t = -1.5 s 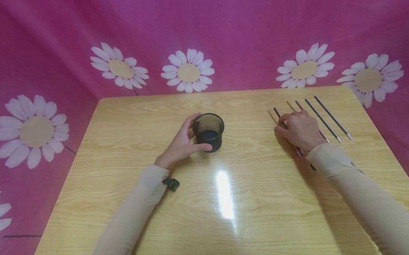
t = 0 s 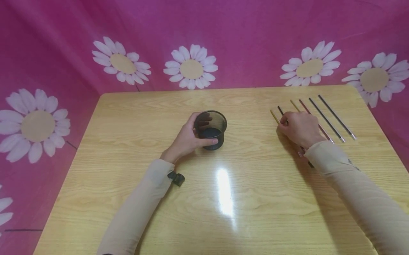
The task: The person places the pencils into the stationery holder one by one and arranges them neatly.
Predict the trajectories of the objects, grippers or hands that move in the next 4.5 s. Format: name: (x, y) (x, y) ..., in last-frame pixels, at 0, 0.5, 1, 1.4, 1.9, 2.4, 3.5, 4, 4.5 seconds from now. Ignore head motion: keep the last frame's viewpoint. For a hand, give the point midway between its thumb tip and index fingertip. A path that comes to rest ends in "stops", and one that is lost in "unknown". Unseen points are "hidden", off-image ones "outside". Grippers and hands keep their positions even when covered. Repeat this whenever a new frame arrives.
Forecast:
yellow pencil: (283, 129) (279, 125) (268, 120) (261, 118) (251, 114) (242, 112) (223, 102) (217, 97) (214, 97)
right hand: (281, 125) (276, 119) (266, 114) (259, 110) (249, 107) (241, 105) (224, 97) (220, 94) (217, 95)

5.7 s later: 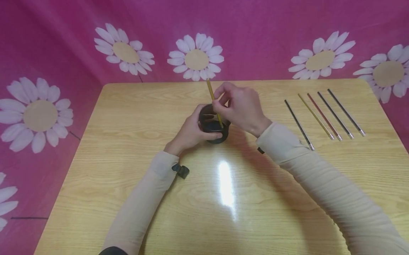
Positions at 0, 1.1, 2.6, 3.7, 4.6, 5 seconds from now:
yellow pencil: (215, 104) (212, 110) (206, 110) stops
right hand: (218, 101) (216, 109) (210, 109) (211, 109) (231, 103) (246, 104)

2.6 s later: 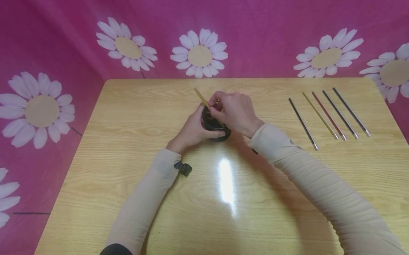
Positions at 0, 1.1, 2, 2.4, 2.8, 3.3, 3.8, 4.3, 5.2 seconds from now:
right hand: (214, 107) (214, 107) (235, 101) (250, 102) (263, 105) (275, 107) (287, 108) (294, 111) (298, 117)

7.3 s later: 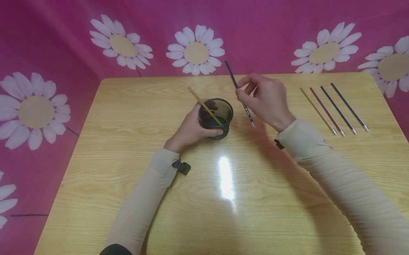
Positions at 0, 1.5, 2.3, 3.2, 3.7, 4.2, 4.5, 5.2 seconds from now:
black pencil: (240, 94) (225, 78) (213, 95) (209, 99) (207, 102) stops
right hand: (241, 90) (230, 78) (217, 94) (212, 100) (210, 102) (211, 103) (211, 103) (222, 95)

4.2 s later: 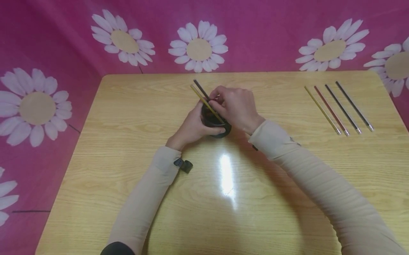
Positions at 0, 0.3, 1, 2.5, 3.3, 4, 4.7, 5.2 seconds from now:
yellow pencil: (322, 110) (322, 110) (322, 110) (322, 110) (322, 110) (322, 110) (322, 110) (314, 106)
right hand: (213, 101) (213, 101) (225, 93) (280, 97) (312, 100) (320, 107) (320, 108) (310, 104)

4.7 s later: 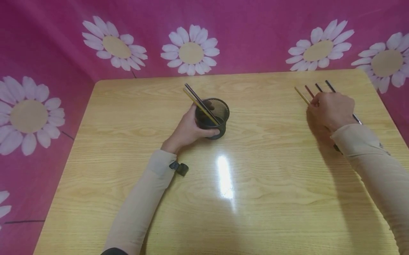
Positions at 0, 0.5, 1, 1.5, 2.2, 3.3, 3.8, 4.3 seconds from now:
yellow pencil: (312, 108) (304, 105) (281, 99) (260, 94) (246, 89) (222, 78) (213, 85) (206, 98)
right hand: (311, 107) (301, 103) (279, 96) (261, 93) (249, 91) (226, 85) (217, 89) (210, 100)

